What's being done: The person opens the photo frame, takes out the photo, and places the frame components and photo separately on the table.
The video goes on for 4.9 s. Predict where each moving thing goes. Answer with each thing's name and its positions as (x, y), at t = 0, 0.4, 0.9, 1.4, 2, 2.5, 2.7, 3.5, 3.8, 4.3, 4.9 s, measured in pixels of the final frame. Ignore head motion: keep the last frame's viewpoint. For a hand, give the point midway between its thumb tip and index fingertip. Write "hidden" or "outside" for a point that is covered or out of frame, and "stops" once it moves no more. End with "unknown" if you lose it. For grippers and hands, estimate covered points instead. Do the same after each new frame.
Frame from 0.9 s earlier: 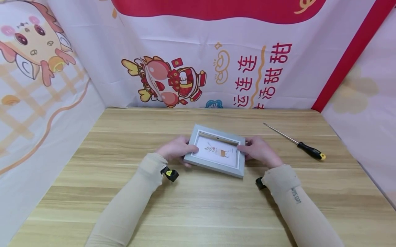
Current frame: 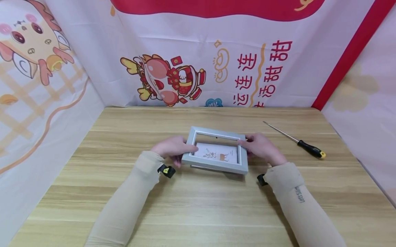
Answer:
gray picture frame: (215, 150) (217, 143) (219, 146) (220, 141) (239, 121) (239, 125) stops
brown backing board with stand: hidden hidden hidden hidden (233, 175) (233, 175) (233, 175) (233, 175) (233, 175) (230, 179) (226, 182)
clear cover pane: hidden hidden hidden hidden hidden hidden hidden hidden (214, 157) (216, 156) (234, 152)
left hand: (192, 153) (192, 143) (196, 132) (187, 123) (189, 136) (190, 141) (191, 143) (192, 143) (191, 150) (186, 156) (187, 158)
right hand: (235, 142) (238, 132) (242, 136) (234, 129) (250, 127) (251, 134) (251, 135) (224, 147) (220, 154) (225, 155) (243, 141)

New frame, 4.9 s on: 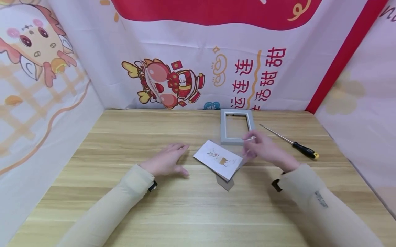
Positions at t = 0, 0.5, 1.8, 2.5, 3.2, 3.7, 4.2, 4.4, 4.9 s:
white deer photo: (218, 159) (218, 159) (220, 159) (210, 152) (187, 127) (188, 132) stops
brown backing board with stand: (225, 182) (225, 182) (225, 182) (225, 182) (225, 182) (225, 182) (220, 165) stops
clear cover pane: (233, 152) (275, 157) (274, 158) (273, 158) hidden hidden hidden hidden hidden
left hand: (186, 159) (190, 159) (202, 158) (193, 139) (178, 112) (179, 119) (180, 118) (184, 118) (181, 139)
right hand: (241, 142) (281, 159) (287, 168) (278, 166) (258, 169) (247, 171) (232, 170) (219, 172) (212, 172)

